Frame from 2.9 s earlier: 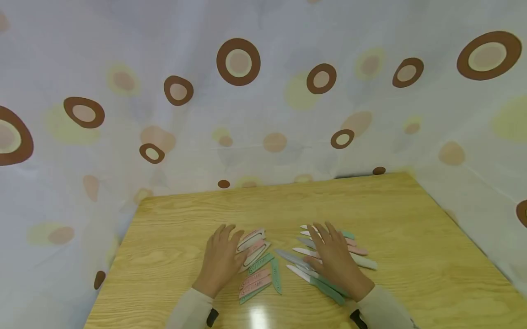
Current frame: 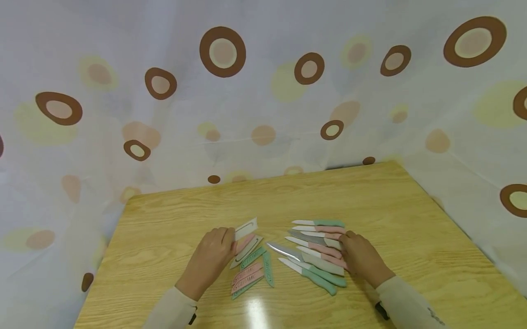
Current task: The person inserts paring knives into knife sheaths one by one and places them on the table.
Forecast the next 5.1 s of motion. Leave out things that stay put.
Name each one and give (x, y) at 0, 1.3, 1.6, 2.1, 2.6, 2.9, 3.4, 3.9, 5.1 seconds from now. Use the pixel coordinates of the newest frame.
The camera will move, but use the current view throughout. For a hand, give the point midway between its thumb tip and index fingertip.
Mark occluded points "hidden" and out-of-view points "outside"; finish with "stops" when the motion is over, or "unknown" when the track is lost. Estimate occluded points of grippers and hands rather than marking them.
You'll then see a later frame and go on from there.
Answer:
cream-handled steel knife: (323, 241) (302, 234) (302, 234) (304, 236) (300, 241) (294, 246) (290, 247) (294, 246) (360, 227)
cream knife sheath: (245, 228) (246, 229) (246, 230) (247, 235) (251, 248) (261, 251) (267, 249) (273, 243) (347, 207)
left hand: (240, 235) (243, 234) (242, 235) (240, 238) (249, 247) (257, 248) (263, 246) (267, 239) (248, 226)
right hand: (331, 234) (325, 235) (326, 235) (328, 237) (326, 235) (319, 241) (312, 243) (314, 232) (367, 235)

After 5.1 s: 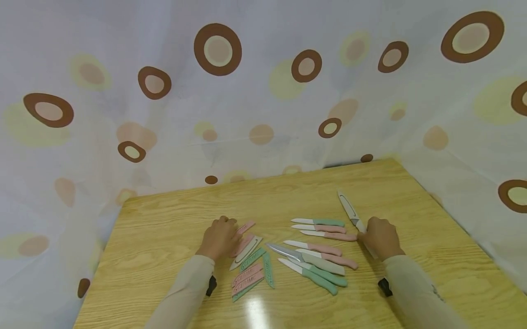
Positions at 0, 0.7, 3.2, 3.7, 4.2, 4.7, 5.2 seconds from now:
pink paring knife: (330, 235) (330, 235) (328, 240) (318, 229) (300, 234) (295, 239) (291, 240)
pink knife sheath: (246, 228) (248, 226) (255, 234) (256, 233) (257, 234) (263, 240) (270, 239)
left hand: (246, 226) (247, 228) (253, 233) (253, 232) (255, 233) (261, 236) (268, 235)
right hand: (367, 234) (357, 234) (322, 240) (325, 236) (312, 233) (310, 236) (305, 238)

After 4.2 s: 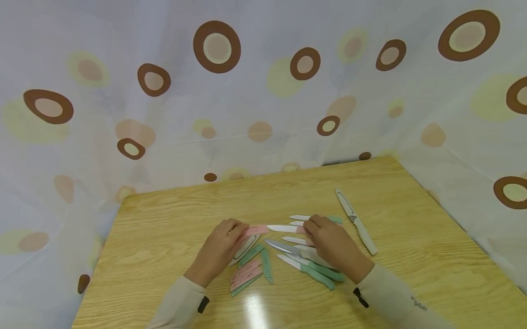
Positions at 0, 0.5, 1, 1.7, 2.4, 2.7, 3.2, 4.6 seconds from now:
pink paring knife: (299, 229) (293, 235) (289, 235) (290, 241) (350, 207) (373, 213) (368, 219) (366, 219)
pink knife sheath: (256, 229) (262, 236) (269, 235) (271, 240) (335, 191) (360, 198) (359, 206) (356, 204)
left hand: (254, 230) (260, 233) (267, 231) (268, 234) (246, 236) (245, 240) (243, 242) (250, 239)
right hand: (310, 229) (309, 232) (304, 234) (302, 239) (356, 211) (377, 219) (373, 222) (355, 229)

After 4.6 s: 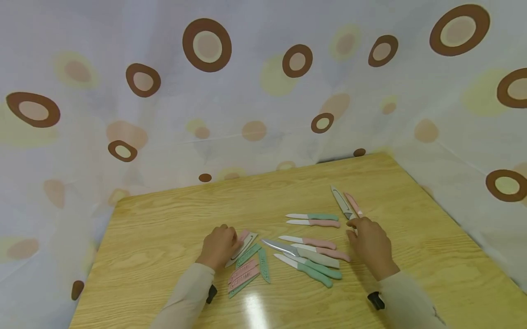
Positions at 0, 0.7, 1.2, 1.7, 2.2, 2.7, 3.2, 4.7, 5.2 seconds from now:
pink paring knife: (314, 222) (314, 222) (314, 222) (314, 222) (314, 222) (311, 222) (312, 227) (294, 232) (294, 234)
pink knife sheath: (242, 238) (243, 236) (238, 219) (246, 214) (249, 216) (248, 219) (249, 224) (253, 228) (255, 231)
left hand: (246, 239) (245, 240) (243, 219) (251, 215) (251, 217) (252, 220) (253, 225) (255, 228) (258, 231)
right hand: (350, 226) (344, 236) (342, 233) (335, 231) (330, 229) (323, 226) (324, 229) (308, 233) (308, 234)

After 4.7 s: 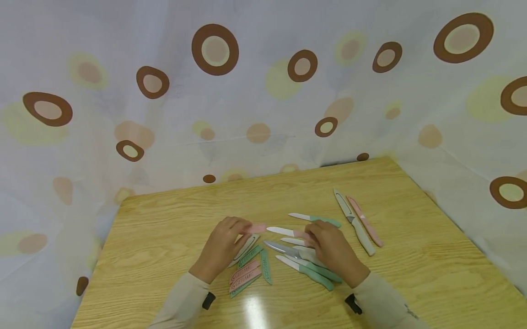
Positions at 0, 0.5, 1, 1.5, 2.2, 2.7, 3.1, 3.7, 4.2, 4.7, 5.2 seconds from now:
pink paring knife: (297, 233) (297, 235) (291, 236) (284, 239) (283, 235) (295, 238) (345, 221) (379, 220) (376, 220) stops
pink knife sheath: (256, 228) (259, 232) (262, 235) (266, 239) (266, 236) (272, 235) (325, 210) (368, 203) stops
left hand: (259, 229) (261, 232) (262, 234) (267, 237) (267, 234) (262, 228) (253, 239) (251, 243) stops
right hand: (311, 235) (311, 236) (305, 236) (298, 236) (297, 234) (310, 238) (350, 222) (382, 224) (380, 225) (380, 224) (379, 217)

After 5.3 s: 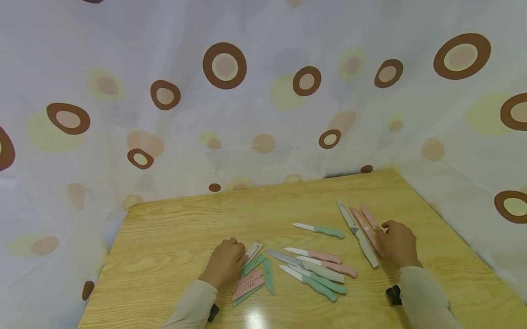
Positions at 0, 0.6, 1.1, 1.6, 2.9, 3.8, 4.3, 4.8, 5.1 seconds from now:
cream knife sheath: (253, 251) (253, 251) (255, 248) (254, 247) (255, 225) (257, 230) stops
cream-handled steel knife: (306, 265) (306, 265) (306, 265) (306, 265) (305, 263) (304, 264) (303, 263) (307, 250) (309, 241)
left hand: (252, 252) (257, 252) (258, 251) (255, 250) (259, 225) (260, 230) stops
right hand: (380, 225) (341, 237) (330, 247) (329, 250) (321, 256) (318, 266) (318, 266) (321, 253) (322, 246)

